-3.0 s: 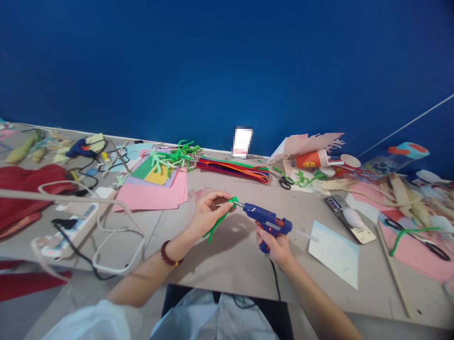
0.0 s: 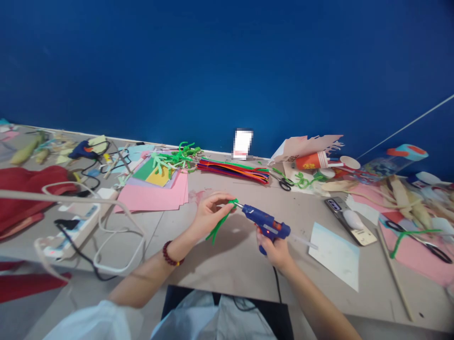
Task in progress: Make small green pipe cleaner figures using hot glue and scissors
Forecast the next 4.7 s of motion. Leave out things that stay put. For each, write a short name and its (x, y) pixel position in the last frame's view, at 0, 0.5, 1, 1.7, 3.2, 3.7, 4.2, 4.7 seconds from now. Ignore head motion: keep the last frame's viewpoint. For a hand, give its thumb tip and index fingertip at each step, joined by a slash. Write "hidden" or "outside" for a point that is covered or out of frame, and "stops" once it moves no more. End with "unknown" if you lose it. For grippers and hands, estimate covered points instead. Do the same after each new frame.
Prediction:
blue hot glue gun: (266, 224) (265, 226) (265, 228) (265, 228) (266, 216) stops

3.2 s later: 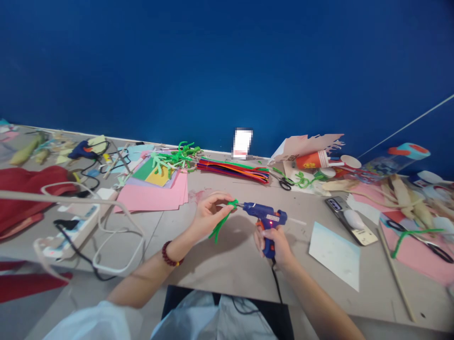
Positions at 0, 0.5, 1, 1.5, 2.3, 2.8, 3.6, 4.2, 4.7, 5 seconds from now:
right hand: (261, 232)/(261, 237) (262, 232)/(261, 236) (263, 234)/(257, 230) (262, 235)/(262, 236) (259, 237)/(255, 232) (262, 236)/(258, 235) (260, 236)/(259, 237) (260, 236)/(256, 234) (261, 232)/(257, 228) (259, 233)/(254, 230)

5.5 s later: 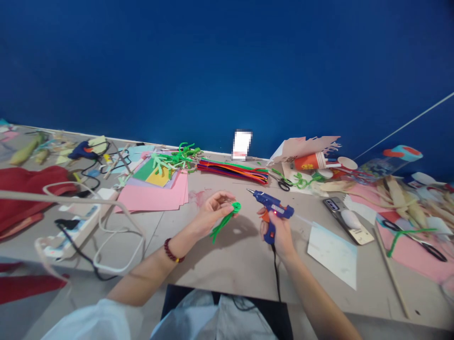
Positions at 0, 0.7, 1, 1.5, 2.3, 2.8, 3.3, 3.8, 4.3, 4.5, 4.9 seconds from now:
blue hot glue gun: (272, 207) (264, 217) (256, 219) stops
green pipe cleaner figure: (228, 217) (232, 219) (230, 217) (231, 218) (229, 216) (228, 215) (231, 202) (231, 201) (232, 206) (232, 207) (230, 211)
left hand: (233, 208)/(232, 199) (232, 204)/(229, 199) (230, 202)/(227, 197) (232, 205)/(229, 200) (232, 207)/(227, 202) (234, 207)/(231, 199) (234, 207)/(231, 199) (232, 204)/(233, 204) (232, 205)/(229, 212) stops
right hand: (270, 211)/(261, 213) (268, 215)/(266, 236) (260, 219)/(265, 237) (242, 208)/(239, 202) (240, 209)/(234, 207) (238, 208)/(236, 202) (238, 205)/(236, 198) (239, 202)/(235, 196) (238, 207)/(234, 203) (239, 207)/(232, 201) (240, 209)/(232, 207)

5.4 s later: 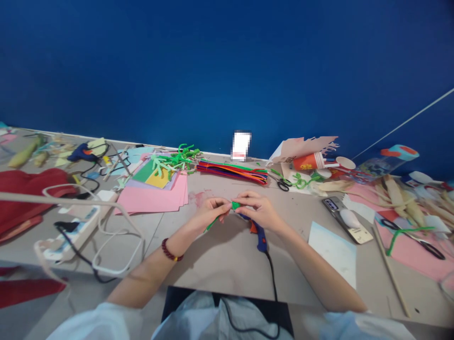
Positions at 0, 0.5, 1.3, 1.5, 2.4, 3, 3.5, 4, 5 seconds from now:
green pipe cleaner figure: (231, 209) (227, 212) (237, 207) (227, 209) (226, 218) (227, 215) (228, 215) (228, 214) (226, 217)
left hand: (233, 205)/(229, 213) (233, 205)/(232, 214) (238, 211)/(236, 219) (235, 206)/(234, 208) (233, 204)/(230, 210) (235, 205)/(232, 199) (234, 205)/(233, 199) (233, 206)/(232, 198) (235, 206)/(232, 202)
right hand: (237, 210)/(230, 201) (237, 207)/(232, 205) (239, 211)/(233, 204) (242, 206)/(236, 191) (239, 202)/(233, 199) (240, 203)/(235, 202) (240, 200)/(239, 198) (238, 202)/(238, 200) (239, 212)/(231, 206)

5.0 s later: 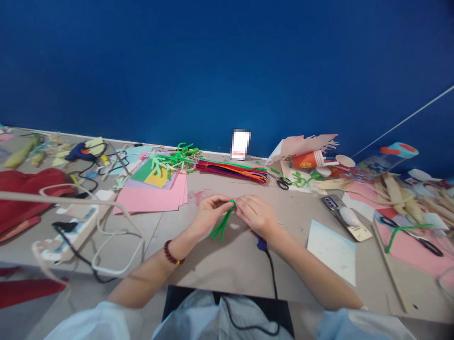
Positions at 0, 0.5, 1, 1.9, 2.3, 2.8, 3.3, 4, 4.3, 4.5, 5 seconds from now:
green pipe cleaner figure: (226, 216) (226, 215) (227, 216) (225, 209) (229, 208) (232, 204) (230, 207) (226, 215) (232, 200) stops
right hand: (239, 211)/(230, 205) (238, 204)/(235, 202) (240, 205)/(235, 206) (236, 207)/(232, 199) (236, 209)/(232, 200) (237, 206)/(232, 204) (241, 204)/(237, 200) (242, 207)/(237, 204) (242, 203)/(240, 202) (241, 202)/(239, 202) (243, 205)/(240, 206)

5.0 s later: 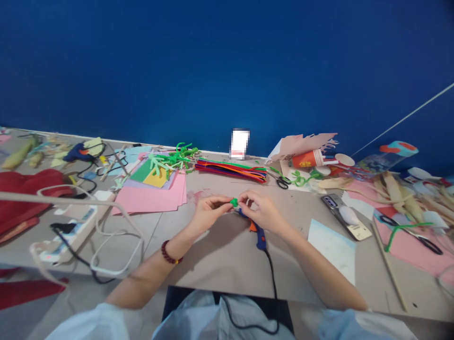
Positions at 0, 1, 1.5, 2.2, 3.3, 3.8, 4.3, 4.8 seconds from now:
green pipe cleaner figure: (233, 203) (229, 203) (224, 207) (227, 207) (227, 208) (230, 202) (232, 203) (231, 207)
left hand: (233, 206)/(232, 201) (232, 205)/(227, 201) (228, 198)/(228, 198) (232, 204)/(228, 200) (231, 205)/(232, 201) (234, 207)/(234, 198) (230, 206)/(234, 207) (231, 204)/(231, 212)
right hand: (242, 204)/(239, 205) (237, 203)/(233, 205) (238, 201)/(234, 200) (236, 203)/(230, 198) (236, 205)/(234, 203) (238, 201)/(235, 196) (235, 206)/(231, 201) (236, 208)/(230, 202)

